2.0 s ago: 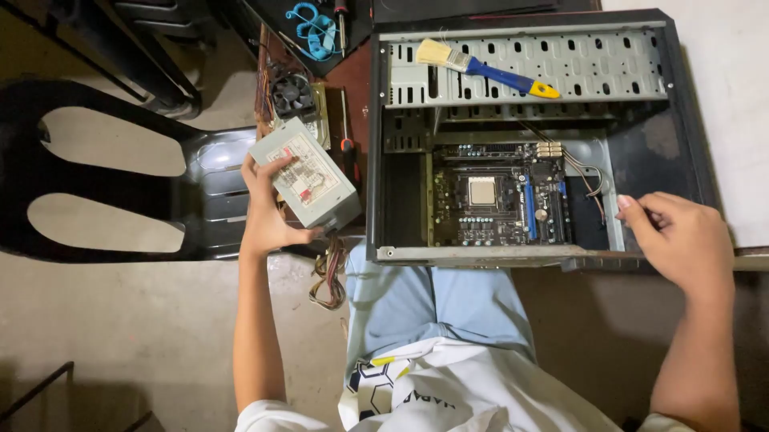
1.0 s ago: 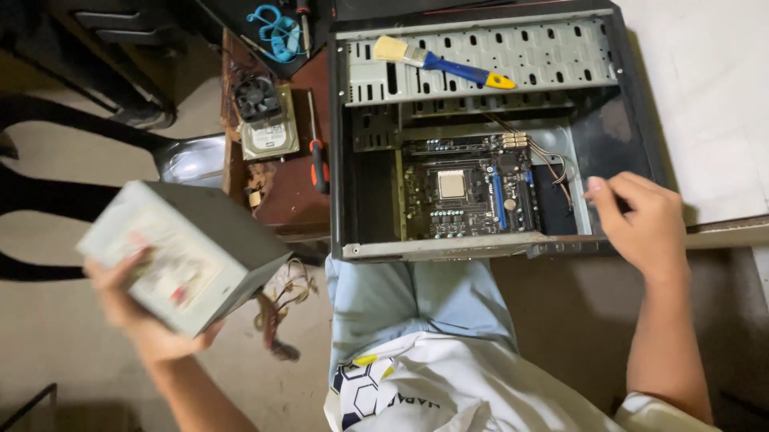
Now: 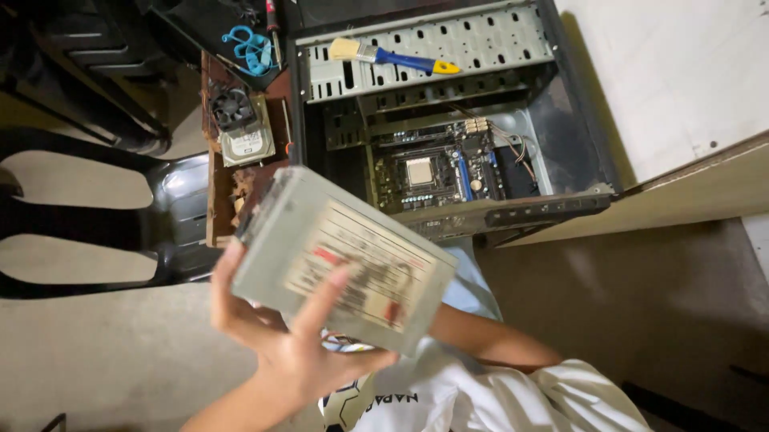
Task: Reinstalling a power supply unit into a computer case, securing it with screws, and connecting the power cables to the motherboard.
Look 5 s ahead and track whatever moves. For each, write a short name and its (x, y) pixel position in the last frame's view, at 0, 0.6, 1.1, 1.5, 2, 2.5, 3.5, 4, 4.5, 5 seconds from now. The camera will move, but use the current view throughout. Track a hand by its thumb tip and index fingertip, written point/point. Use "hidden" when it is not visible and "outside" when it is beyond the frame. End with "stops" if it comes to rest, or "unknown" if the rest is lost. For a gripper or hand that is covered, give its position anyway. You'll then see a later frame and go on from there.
grey power supply unit with cables: (345, 262) (409, 297) (311, 272) (274, 221) (318, 111) (344, 93) (383, 132) (372, 150) (359, 159) (351, 169)
left hand: (402, 329)/(339, 266) (406, 359)/(448, 214) (313, 339)/(254, 204) (282, 304)/(155, 163) (351, 140)/(203, 33) (367, 84)/(261, 34) (403, 116)/(359, 86) (389, 141)/(359, 109) (380, 145)/(346, 122) (376, 150)/(337, 134)
right hand: (360, 340)/(339, 264) (400, 275)/(378, 266) (521, 287)/(440, 274) (547, 329)/(507, 274) (684, 143)/(676, 118) (533, 70)/(552, 90) (502, 163)/(517, 178) (469, 129)/(492, 136) (443, 108)/(456, 98) (436, 105)/(458, 100)

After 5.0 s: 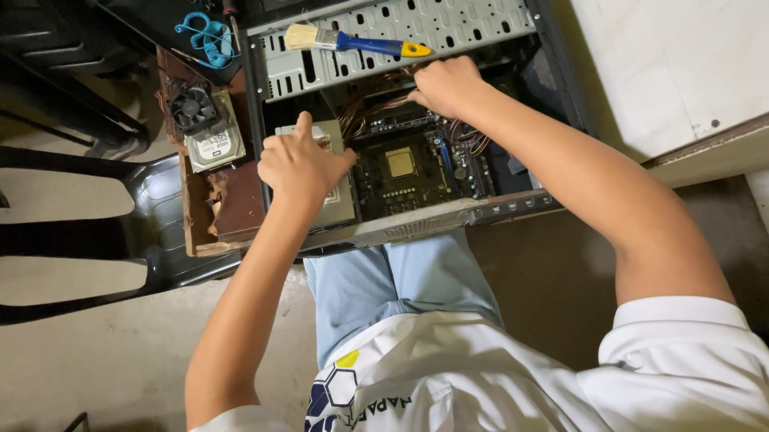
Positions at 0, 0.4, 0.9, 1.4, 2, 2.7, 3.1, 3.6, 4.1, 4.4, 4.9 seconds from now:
grey power supply unit with cables: (324, 174) (317, 179) (307, 181) (296, 193) (297, 196) (282, 199) stops
open black computer case: (415, 122) (415, 122) (415, 122) (415, 122) (415, 122) (402, 109) (401, 113) (398, 115) (410, 106) stops
left hand: (348, 152)/(305, 139) (344, 154)/(299, 141) (315, 153)/(271, 124) (248, 246)/(231, 202) (249, 244)/(261, 198) (275, 262)/(263, 222) (277, 261)/(267, 221) (281, 258)/(268, 220) (209, 218)/(194, 204) (223, 166)/(222, 155) (236, 161)/(233, 158)
right hand: (412, 95)/(435, 86) (373, 119)/(396, 98) (314, 153)/(313, 138) (295, 173)/(297, 151) (301, 173)/(306, 156) (495, 192)/(491, 192) (511, 176)/(516, 200) (509, 162)/(514, 188) (510, 166)/(513, 193) stops

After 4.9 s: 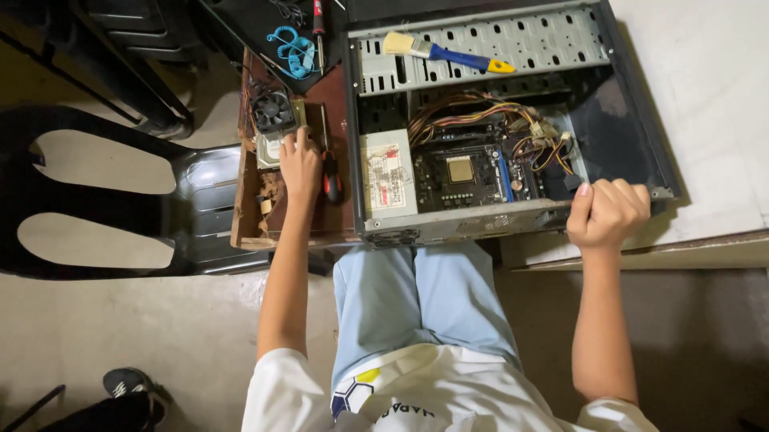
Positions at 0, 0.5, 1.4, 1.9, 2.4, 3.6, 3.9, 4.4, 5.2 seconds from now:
orange and black screwdriver: (328, 156) (325, 154) (318, 158) (318, 158) (320, 155) (313, 193) (337, 200) (493, 251) (445, 300)
left hand: (313, 152)/(312, 149) (337, 177)/(330, 164) (298, 178)/(291, 172) (299, 170)/(290, 173) (331, 186)/(324, 173) (306, 244)/(307, 247) (328, 249)/(329, 251) (396, 271)/(393, 264) (362, 232)/(370, 223)
right hand: (589, 183)/(586, 211) (589, 185)/(588, 212) (590, 186)/(589, 215) (593, 186)/(589, 211) (594, 183)/(592, 210) (417, 234)/(449, 222) (426, 238)/(449, 214) (454, 261)/(433, 250) (466, 322)/(439, 317)

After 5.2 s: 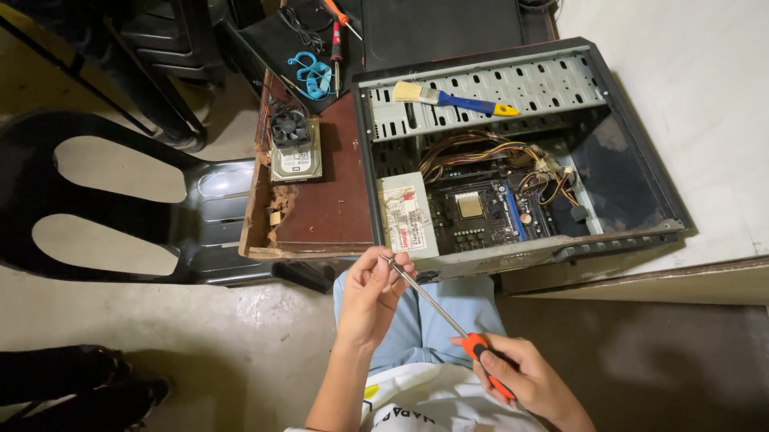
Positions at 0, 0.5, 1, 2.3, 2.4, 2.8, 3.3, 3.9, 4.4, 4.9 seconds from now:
orange and black screwdriver: (463, 334) (467, 317) (455, 331) (463, 382) (460, 384) (445, 388) (444, 388) (435, 378) (428, 372) (430, 374)
small metal screw: (388, 259) (389, 256) (398, 258) (413, 287) (413, 284) (399, 285) (405, 285) (403, 282) (401, 275) (403, 275)
left hand: (383, 264)/(390, 256) (391, 262)/(401, 256) (400, 268)/(415, 262) (429, 169)/(393, 187) (430, 171)/(393, 188) (430, 169)/(396, 186) stops
right hand: (483, 356)/(455, 350) (478, 340)/(481, 304) (465, 360)/(448, 337) (472, 411)/(450, 397) (471, 412)/(449, 400) (460, 424)/(435, 402) (455, 423)/(430, 399) (444, 411)/(422, 389) (449, 383)/(415, 401) (436, 390)/(428, 411)

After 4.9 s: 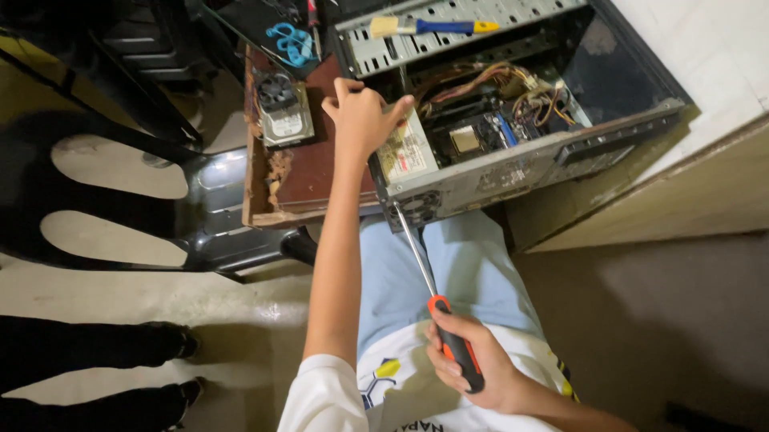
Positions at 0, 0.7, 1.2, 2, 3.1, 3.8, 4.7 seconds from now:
right hand: (444, 314)/(438, 336) (435, 302)/(445, 323) (444, 302)/(430, 323) (446, 303)/(435, 313) (454, 292)/(436, 316) (450, 294)/(428, 316) (456, 291)/(427, 302)

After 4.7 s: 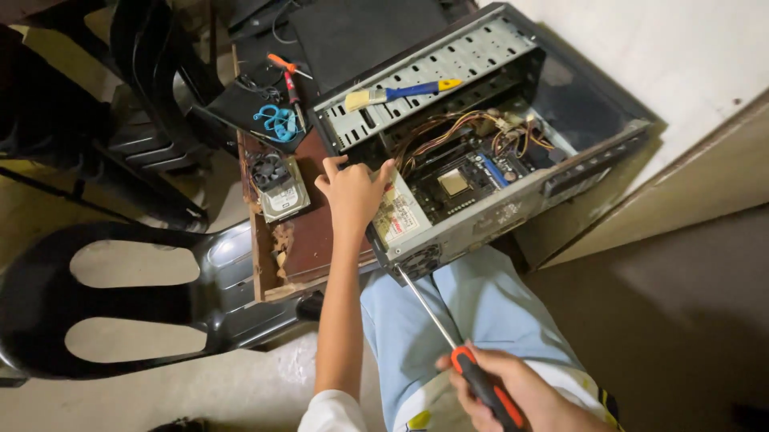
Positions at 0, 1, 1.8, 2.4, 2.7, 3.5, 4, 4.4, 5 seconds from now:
orange and black screwdriver: (457, 348) (463, 375) (458, 365) (465, 360) (466, 358) (469, 358) (464, 358) (462, 357) (462, 365)
small metal screw: (396, 265) (410, 286) (413, 280) (413, 278) (413, 275) (416, 278) (414, 277) (413, 277) (412, 284)
right hand: (473, 353)/(446, 369) (474, 386)/(464, 403) (479, 364)/(444, 390) (483, 363)/(449, 382) (477, 373)/(470, 385) (487, 348)/(445, 374) (483, 361)/(446, 378) (481, 361)/(454, 373) (482, 366)/(450, 385)

